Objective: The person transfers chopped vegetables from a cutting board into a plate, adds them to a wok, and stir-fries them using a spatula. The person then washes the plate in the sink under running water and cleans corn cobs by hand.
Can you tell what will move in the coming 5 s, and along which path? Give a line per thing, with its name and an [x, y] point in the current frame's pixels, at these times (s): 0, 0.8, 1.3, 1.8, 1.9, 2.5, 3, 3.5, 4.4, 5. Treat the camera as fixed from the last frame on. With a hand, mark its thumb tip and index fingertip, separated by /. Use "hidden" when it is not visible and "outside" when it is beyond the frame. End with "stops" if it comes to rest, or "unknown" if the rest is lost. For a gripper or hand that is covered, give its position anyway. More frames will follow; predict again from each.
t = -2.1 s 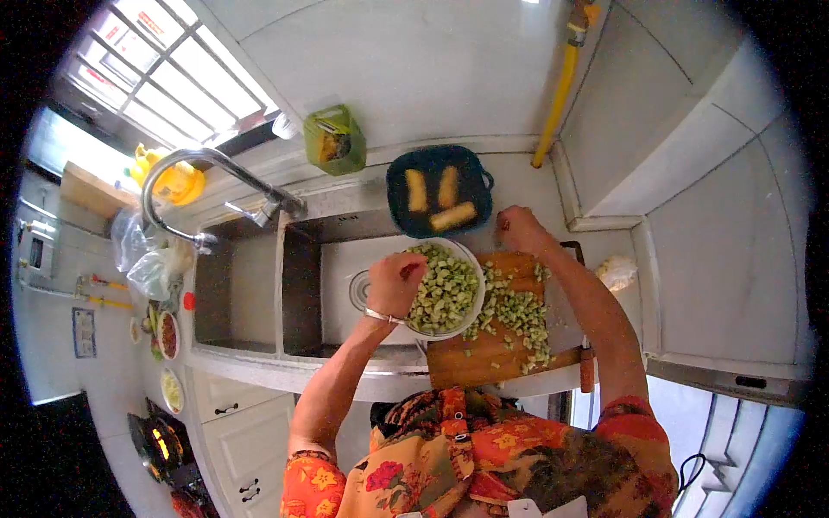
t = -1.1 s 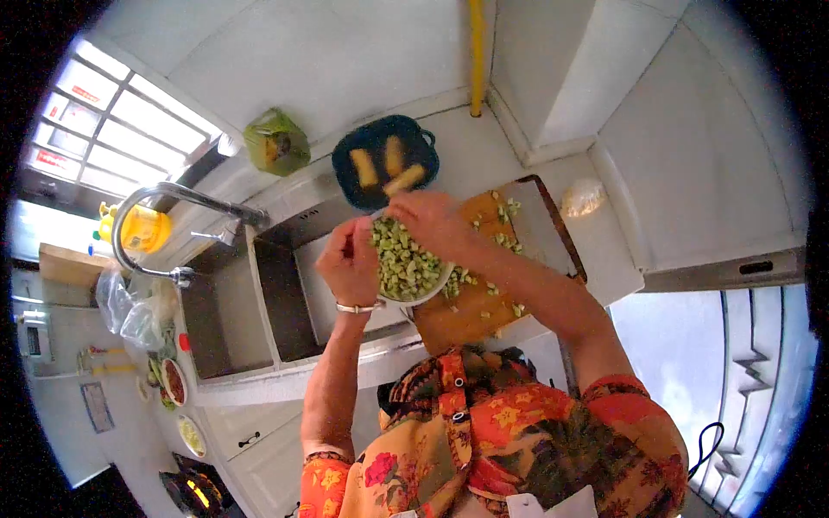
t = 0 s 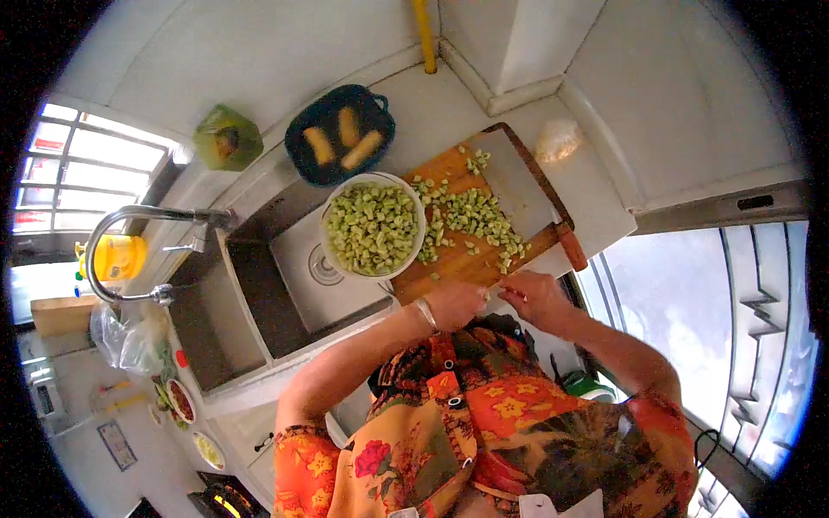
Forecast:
cleaver with wooden handle: [527, 203] [527, 203] [527, 203] [527, 203] [527, 203] [529, 193] [564, 243] [550, 249] [495, 239] [413, 236]
chopped green vegetables: [474, 218] [474, 218] [474, 218] [474, 218] [474, 218] [474, 218] [491, 225] [494, 225] [455, 216] [345, 232]
left hand: [475, 311]/[477, 309] [478, 332]/[476, 331] [459, 318]/[466, 310] [354, 220]/[352, 212] [353, 215]/[351, 206] [472, 156]/[473, 138] [495, 234]/[496, 170] [515, 263]/[507, 182] [498, 202]/[482, 177] [384, 198]/[377, 183]
right hand: [503, 297]/[502, 282] [497, 305]/[497, 292] [498, 282]/[503, 271] [394, 239]/[396, 218] [449, 226]/[453, 200] [565, 226]/[569, 208] [578, 298]/[585, 285] [561, 302]/[564, 288] [510, 293]/[502, 272] [429, 292]/[433, 257]

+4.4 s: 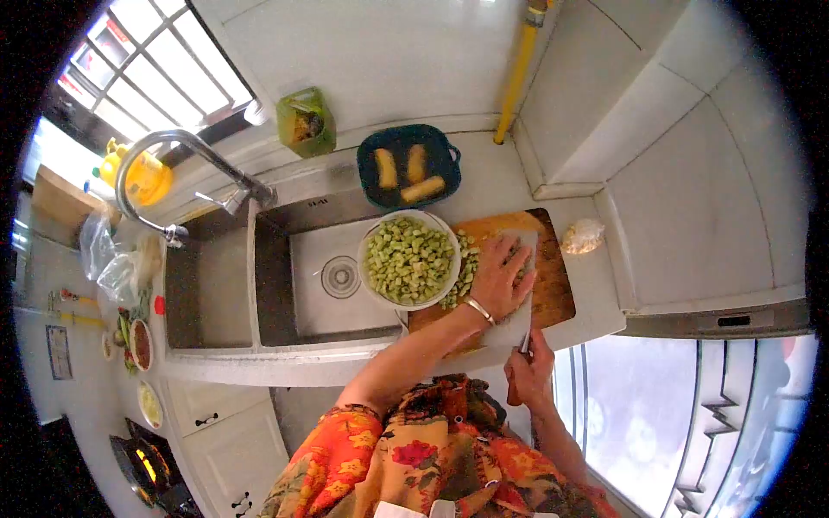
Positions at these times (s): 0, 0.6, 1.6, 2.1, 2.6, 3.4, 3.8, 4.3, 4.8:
cleaver with wooden handle: [516, 304] [446, 281] [550, 265] [563, 258] [507, 281] [510, 312] [501, 298] [458, 279] [472, 277]
chopped green vegetables: [499, 275] [413, 252] [409, 258] stops
left hand: [530, 274]/[525, 251] [439, 239]/[438, 225] [489, 314]/[481, 282] [483, 331]/[471, 321] [493, 306]/[456, 285] [505, 297]/[496, 269] [489, 281]/[478, 250] [432, 258]/[417, 239] [430, 250]/[416, 242]
right hand: [516, 352]/[514, 333] [451, 331]/[460, 303] [555, 288]/[556, 265] [573, 280]/[570, 269] [532, 304]/[530, 296] [530, 336]/[525, 331] [522, 324]/[517, 321] [486, 298]/[485, 300] [504, 292]/[497, 286]

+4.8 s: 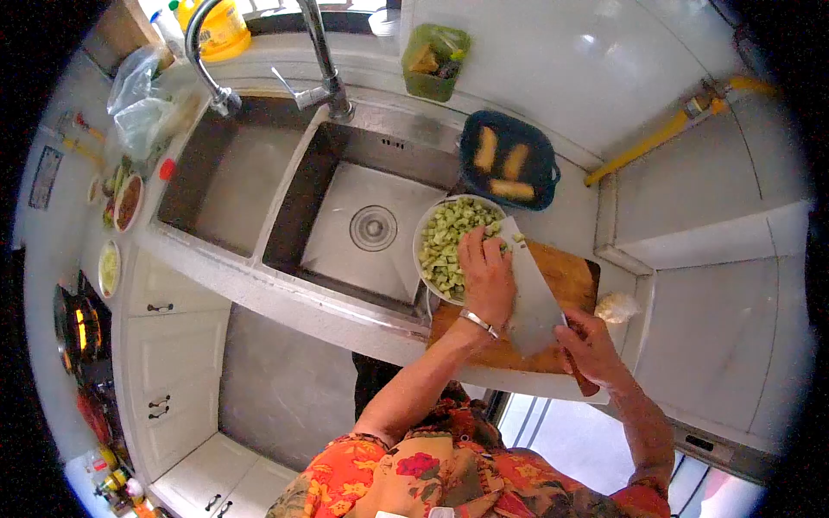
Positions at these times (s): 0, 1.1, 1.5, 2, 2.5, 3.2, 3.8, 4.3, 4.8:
cleaver with wooden handle: [535, 303] [563, 308] [564, 294] [556, 274] [556, 281] [549, 312] [557, 314] stops
left hand: [505, 256]/[498, 241] [564, 277]/[557, 232] [523, 258]/[499, 214] [563, 332]/[558, 271] [553, 297]/[545, 241] [504, 205]/[501, 225] [513, 210]/[524, 208] [471, 209]/[498, 213] [482, 221]/[532, 239]
right hand: [559, 332]/[551, 322] [590, 334]/[582, 322] [601, 336]/[594, 324] [586, 314]/[580, 300] [585, 325]/[580, 313] [563, 344]/[570, 340] [499, 307]/[530, 255] [492, 319]/[531, 267] [490, 301]/[518, 252]

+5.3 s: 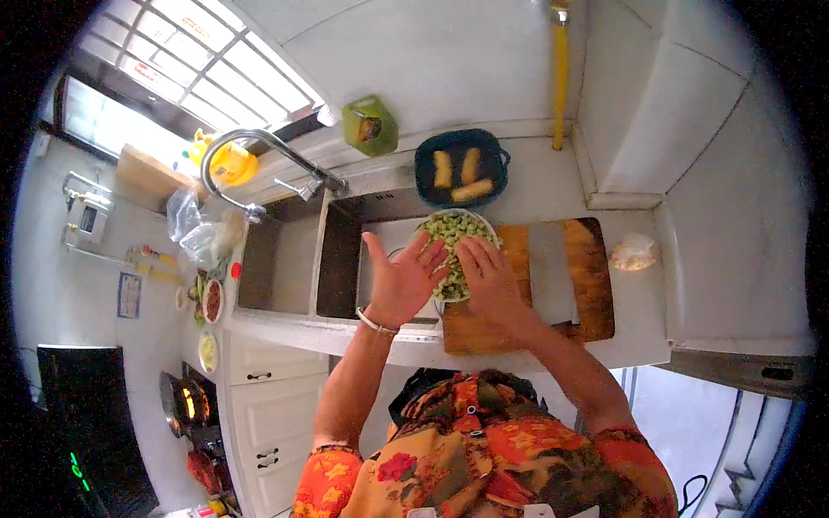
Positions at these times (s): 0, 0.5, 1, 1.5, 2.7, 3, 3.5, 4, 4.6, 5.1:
white plate: [453, 255] [453, 255] [453, 255] [454, 254] [257, 361] [229, 424] [224, 491] [226, 492] [194, 458] [180, 414]
metal spatula with wooden handle: hidden hidden hidden hidden [167, 420] [167, 420] [166, 408] [155, 414] [155, 396] [156, 378]
chopped green vegetables: [455, 250] [455, 250] [455, 250] [453, 253] [257, 360] [227, 424] [221, 491] [224, 491] [190, 459] [172, 414]
left hand: [365, 236]/[437, 232] [366, 232]/[441, 233] [375, 228]/[412, 228] [416, 256]/[424, 254] [230, 386]/[238, 378] [218, 459]/[225, 446] [220, 517]/[220, 509] [222, 517]/[222, 508] [189, 484]/[190, 476] [167, 432]/[173, 429]
right hand: [463, 282]/[453, 248] [447, 297]/[429, 253] [482, 254]/[483, 235] [494, 247]/[494, 239] [239, 308]/[249, 304] [228, 321]/[218, 317] [192, 414]/[185, 397] [174, 396]/[169, 386] [167, 363]/[174, 361] [175, 350]/[182, 349]

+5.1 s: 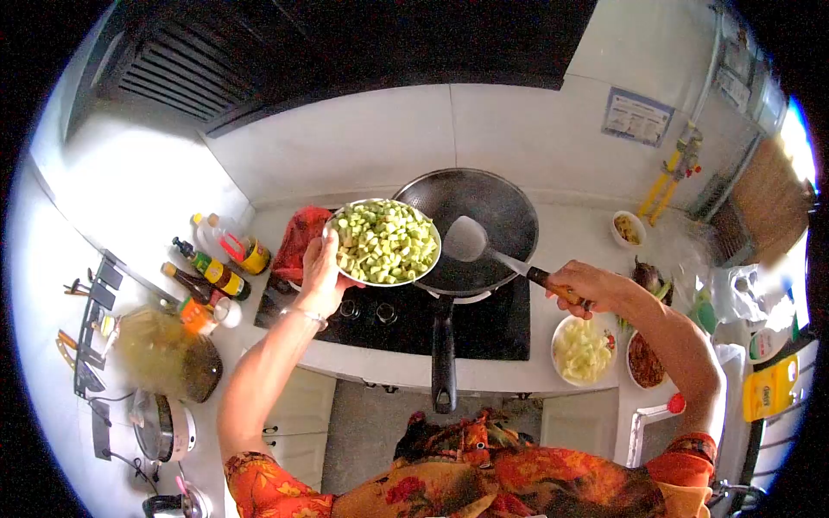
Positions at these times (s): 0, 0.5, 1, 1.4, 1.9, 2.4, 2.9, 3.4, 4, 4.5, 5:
white plate: [382, 243] [430, 220] [414, 176] [342, 211] [314, 254] [332, 244] [335, 257] [320, 293] [276, 362] [269, 371] [282, 360]
metal spatula with wooden handle: [503, 259] [542, 255] [542, 282] [495, 265] [477, 246] [500, 251] [505, 252] [502, 262] [435, 218] [449, 219] [477, 248]
chopped green vegetables: [383, 241] [445, 232] [456, 251] [444, 252] [444, 249] [450, 244] [453, 239] [431, 253] [441, 244] [455, 245] [447, 247]
left hand: [331, 227]/[341, 230] [410, 192]/[396, 182] [383, 169]/[383, 146] [314, 232]/[314, 211] [283, 280]/[283, 260] [299, 273]/[299, 251] [298, 284]/[298, 265] [286, 320]/[288, 298] [256, 393]/[257, 377] [252, 401]/[248, 382] [258, 386]/[256, 369]
right hand: [549, 281]/[552, 297] [564, 282]/[578, 302] [613, 321]/[615, 301] [564, 302]/[561, 272] [551, 266]/[541, 245] [587, 275]/[578, 254] [537, 256]/[538, 267] [619, 291]/[610, 262] [527, 232]/[501, 202] [534, 229]/[512, 205] [599, 255]/[570, 241]

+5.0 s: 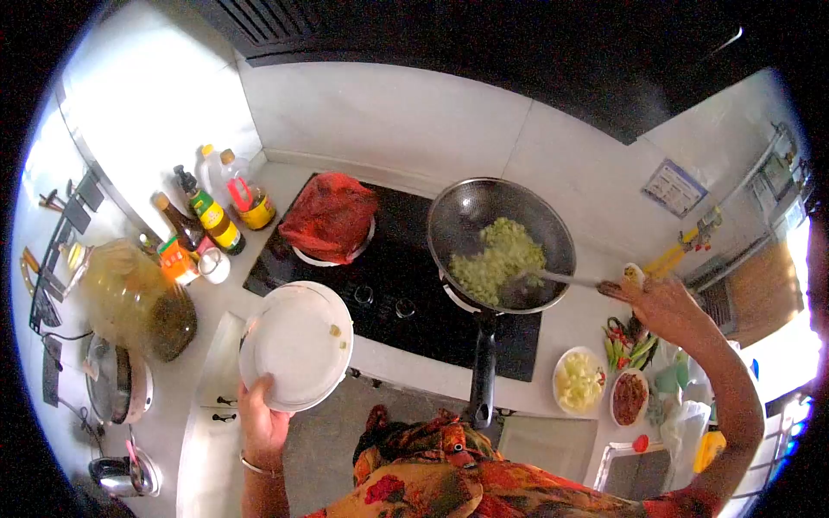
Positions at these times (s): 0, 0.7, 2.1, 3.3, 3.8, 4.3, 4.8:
white plate: [297, 346] [325, 356] [349, 412] [271, 387] [287, 397] stops
metal spatula with wooden handle: [565, 278] [589, 225] [529, 229] [478, 256] [458, 291] [443, 300] [443, 300]
left hand: [265, 374]/[260, 351] [300, 390]/[287, 363] [330, 453]/[308, 424] [252, 397]/[259, 390] [266, 408]/[272, 401] stops
right hand: [644, 308]/[623, 289] [638, 268]/[635, 247] [602, 257]/[584, 231] [462, 299]/[465, 270] [440, 293]/[446, 268] [407, 316]/[421, 304] [407, 310]/[425, 300]

